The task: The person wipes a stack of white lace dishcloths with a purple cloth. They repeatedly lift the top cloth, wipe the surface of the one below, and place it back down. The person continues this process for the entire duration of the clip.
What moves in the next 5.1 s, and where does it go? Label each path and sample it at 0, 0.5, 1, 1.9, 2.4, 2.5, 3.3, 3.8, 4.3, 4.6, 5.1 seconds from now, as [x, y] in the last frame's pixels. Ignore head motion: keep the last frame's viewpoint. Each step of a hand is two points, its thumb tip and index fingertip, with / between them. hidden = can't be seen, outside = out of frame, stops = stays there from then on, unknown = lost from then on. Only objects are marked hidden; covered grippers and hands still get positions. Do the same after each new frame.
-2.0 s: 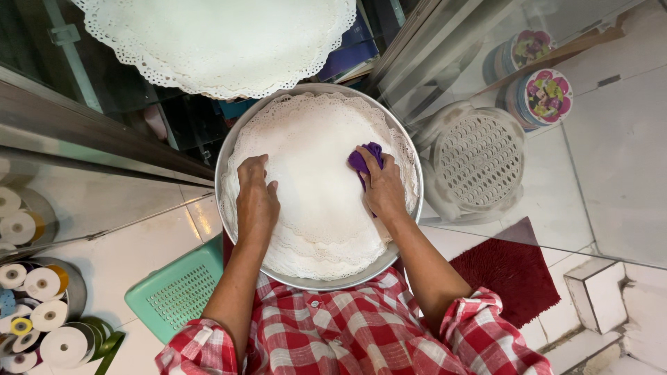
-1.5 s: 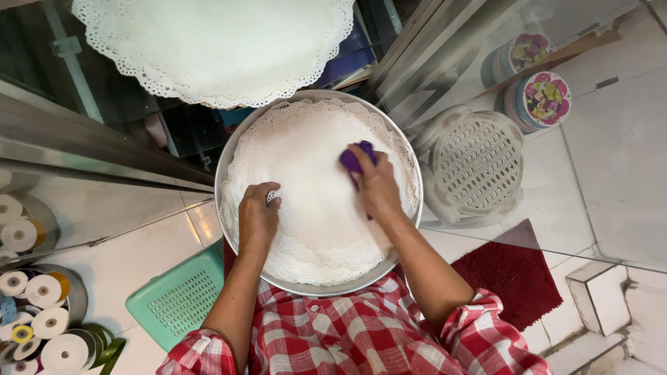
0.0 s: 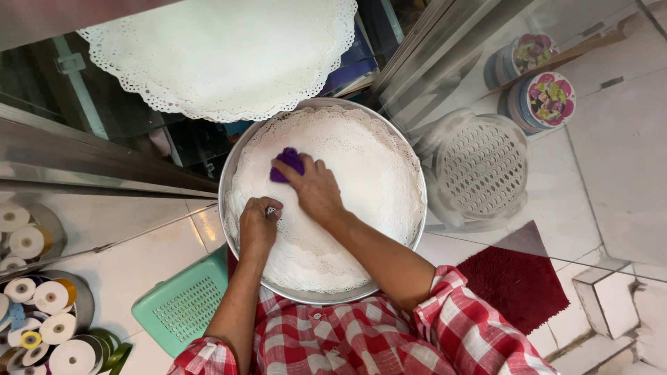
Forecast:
purple cloth: [287, 165] [354, 135] [302, 186] [301, 225] [367, 172] [368, 165] [330, 153] [289, 175] [333, 136] [359, 141] [390, 137]
white lace doily: [327, 187] [329, 189] [326, 189] [327, 189] [327, 190] [327, 189] [326, 191] [327, 191] [327, 191] [331, 189] [337, 164]
left hand: [275, 211]/[280, 208] [276, 211]/[280, 206] [277, 212]/[279, 204] [279, 212]/[280, 205] [278, 212]/[280, 205] [277, 212]/[279, 205] [278, 213]/[280, 205] [279, 213]/[281, 205] [278, 212]/[280, 205] [278, 214]/[282, 206] [285, 181]/[306, 162]
right hand: [294, 180]/[274, 161] [356, 151]/[349, 129] [307, 205]/[291, 182] [306, 243]/[290, 221] [366, 187]/[360, 165] [368, 182]/[363, 158] [330, 171]/[323, 147] [294, 190]/[278, 170] [333, 153]/[326, 132] [356, 156]/[356, 131] [388, 142]/[398, 108]

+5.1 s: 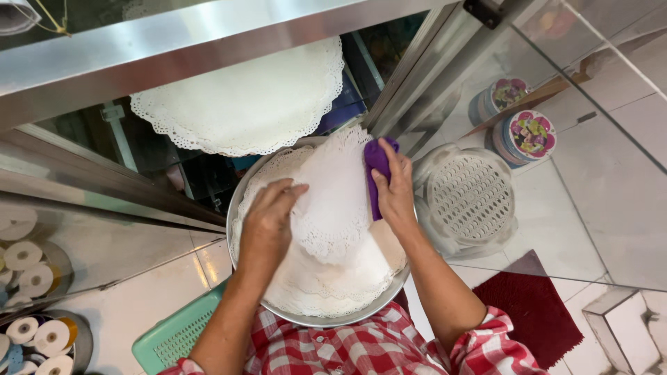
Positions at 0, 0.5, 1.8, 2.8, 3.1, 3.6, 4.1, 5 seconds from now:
purple cloth: [378, 167] [401, 147] [355, 195] [357, 195] [300, 224] [350, 175] [282, 197] [320, 189]
white lace doily: [333, 193] [260, 90] [254, 105] stops
left hand: [286, 204]/[305, 188] [200, 127]/[187, 101] [258, 227]/[243, 197] [281, 224]/[266, 196] [280, 233]/[270, 208] [281, 234]/[285, 220] [283, 235]/[288, 231] [283, 235]/[286, 228]
right hand: [377, 170]/[383, 141] [401, 147]/[416, 112] [354, 208]/[351, 184] [354, 203]/[355, 179] [304, 242]/[290, 219] [350, 188]/[346, 168] [288, 210]/[272, 192] [320, 207]/[312, 180]

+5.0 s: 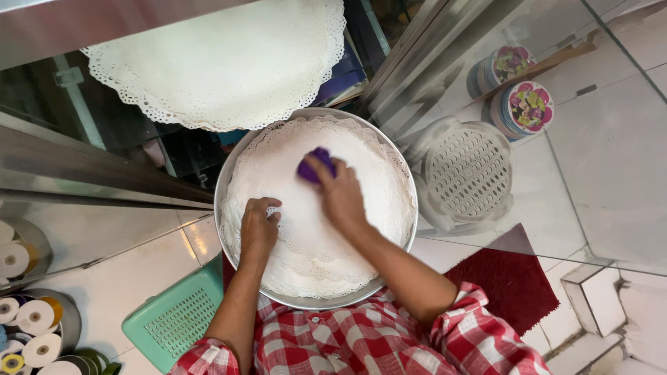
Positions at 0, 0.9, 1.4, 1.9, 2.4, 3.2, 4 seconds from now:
purple cloth: [316, 166] [340, 159] [342, 190] [320, 209] [357, 197] [306, 201] [358, 155]
left hand: [276, 215]/[280, 207] [276, 216]/[280, 207] [276, 215]/[278, 207] [276, 215]/[278, 207] [277, 215]/[279, 207] [278, 214]/[279, 206] [283, 214]/[287, 194]
right hand: [316, 186]/[308, 156] [335, 171]/[333, 145] [343, 207]/[334, 179] [307, 202]/[323, 196] [359, 218]/[348, 193] [312, 221]/[297, 198] [355, 165]/[354, 138]

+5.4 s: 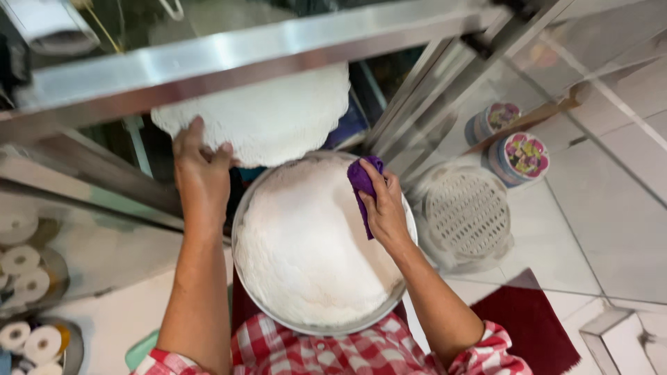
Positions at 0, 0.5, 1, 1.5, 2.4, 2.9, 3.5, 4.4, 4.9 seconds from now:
purple cloth: [364, 182] [355, 209] [354, 210] [355, 211] [355, 209] [308, 232] [366, 186] [344, 179] [300, 225]
white lace doily: [318, 234] [318, 234] [318, 234] [318, 234] [327, 227] stops
left hand: [225, 144]/[197, 120] [260, 213]/[253, 182] [269, 249]/[266, 226] [271, 257]/[264, 233] [290, 245]/[285, 226] [286, 251]/[287, 232] [291, 251]/[287, 227] [286, 250]/[289, 241] [288, 250]/[286, 241]
right hand: [363, 193]/[364, 162] [355, 222]/[351, 198] [355, 223]/[351, 200] [355, 223]/[351, 200] [355, 222]/[350, 199] [311, 251]/[297, 227] [363, 197]/[361, 174] [344, 193]/[338, 173] [304, 239]/[288, 222]

